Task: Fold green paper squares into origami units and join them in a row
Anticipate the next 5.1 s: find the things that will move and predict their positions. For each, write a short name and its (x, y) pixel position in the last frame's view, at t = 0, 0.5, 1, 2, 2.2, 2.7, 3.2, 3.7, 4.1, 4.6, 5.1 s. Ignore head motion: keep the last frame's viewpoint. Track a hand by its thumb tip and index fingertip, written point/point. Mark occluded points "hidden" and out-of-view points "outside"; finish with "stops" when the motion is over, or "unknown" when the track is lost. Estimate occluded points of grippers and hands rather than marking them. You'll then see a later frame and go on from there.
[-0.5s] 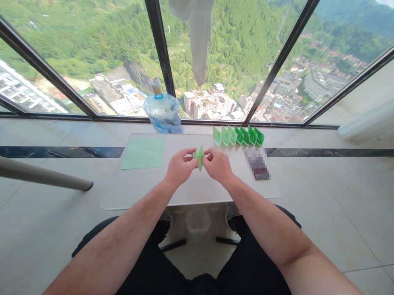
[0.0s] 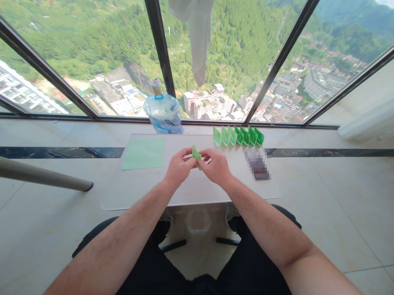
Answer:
left hand: (199, 159)/(198, 150) (197, 159)/(194, 149) (197, 156)/(192, 146) (197, 160)/(200, 153) (196, 160)/(199, 155) (195, 158)/(197, 155) (194, 158)/(195, 154) (194, 158)/(196, 156) stops

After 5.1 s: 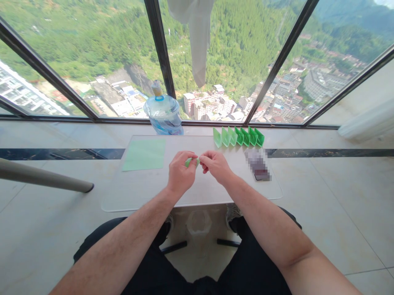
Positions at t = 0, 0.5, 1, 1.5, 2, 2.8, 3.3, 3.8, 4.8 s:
light green folded origami unit: (194, 161) (195, 163) (197, 159) (193, 156) (195, 154) (198, 165) (200, 168) (200, 168) (189, 156)
left hand: (194, 159)/(197, 159) (192, 156)/(192, 155) (193, 157)/(193, 157) (190, 155)/(187, 152) (199, 158)/(193, 151) (202, 160)/(198, 161) (200, 160)/(200, 162) (196, 162)/(200, 162) (177, 152)/(180, 151)
right hand: (199, 159)/(201, 162) (199, 159)/(199, 162) (203, 157)/(198, 157) (200, 158)/(197, 155) (200, 156)/(202, 147) (202, 158)/(200, 158) (201, 159)/(201, 160) (200, 161)/(199, 164) (202, 160)/(201, 164)

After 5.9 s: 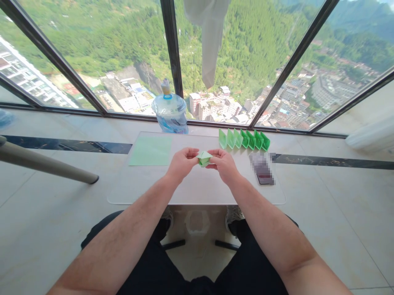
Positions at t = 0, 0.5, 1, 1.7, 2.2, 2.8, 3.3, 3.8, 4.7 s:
left hand: (202, 159)/(199, 152) (205, 159)/(201, 154) (200, 161)/(200, 157) (202, 159)/(199, 164) (202, 160)/(199, 166) (201, 161)/(200, 165) (203, 157)/(205, 162) (200, 159)/(200, 165) (202, 158)/(203, 158)
right hand: (207, 159)/(208, 154) (204, 160)/(203, 159) (206, 160)/(203, 159) (210, 159)/(209, 161) (208, 158)/(209, 161) (210, 160)/(208, 163) (212, 158)/(211, 161) (203, 164)/(202, 151) (203, 160)/(205, 150)

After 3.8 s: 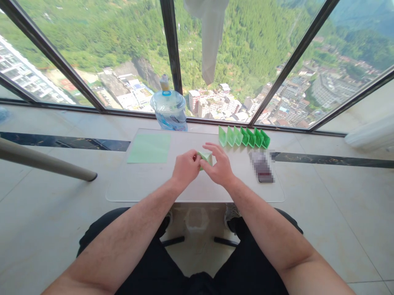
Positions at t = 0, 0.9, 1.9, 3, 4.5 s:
left hand: (200, 157)/(200, 163) (201, 155)/(203, 156) (203, 150)/(198, 147) (205, 151)/(209, 146) (206, 148)/(209, 157)
right hand: (202, 161)/(202, 148) (202, 157)/(205, 147) (206, 152)/(209, 144) (210, 155)/(210, 160) (205, 160)/(205, 162)

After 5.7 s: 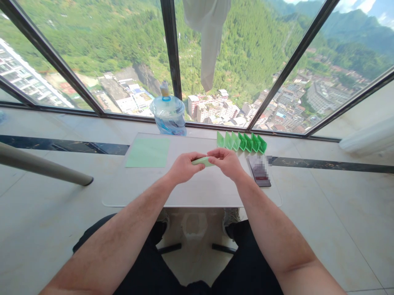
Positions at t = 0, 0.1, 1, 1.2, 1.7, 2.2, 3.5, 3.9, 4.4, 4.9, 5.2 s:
left hand: (205, 165)/(207, 158) (204, 165)/(204, 157) (204, 163)/(203, 161) (203, 159)/(203, 159) (203, 159)/(203, 160) (200, 159)/(198, 162) (195, 151)/(195, 146) (194, 148)/(195, 145) (191, 148)/(191, 147) (192, 148)/(189, 145) (196, 158)/(196, 155)
right hand: (208, 159)/(208, 155) (209, 159)/(209, 158) (206, 159)/(206, 161) (207, 159)/(207, 161) (206, 159)/(206, 162) (207, 160)/(208, 164) (211, 155)/(214, 160) (210, 156)/(213, 161) (209, 156)/(212, 161) (208, 157)/(211, 162) (208, 163)/(212, 167)

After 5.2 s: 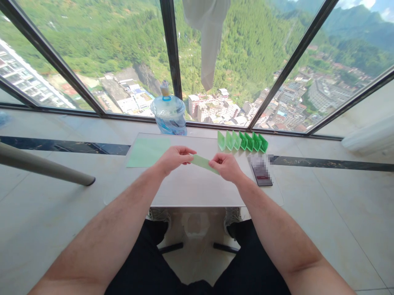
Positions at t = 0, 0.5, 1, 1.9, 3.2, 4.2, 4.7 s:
light green folded origami unit: (203, 163) (201, 165) (203, 164) (203, 160) (194, 157) (200, 151) (214, 139)
left hand: (196, 158)/(197, 154) (197, 159)/(197, 162) (197, 158)/(193, 163) (192, 162)/(192, 164) (198, 152)/(194, 149) (197, 148)/(194, 145) (201, 155)/(201, 153)
right hand: (209, 162)/(213, 166) (204, 163)/(209, 169) (209, 165)/(210, 169) (217, 167)/(218, 171) (202, 172)/(200, 167) (208, 162)/(207, 168) (214, 150)/(216, 153)

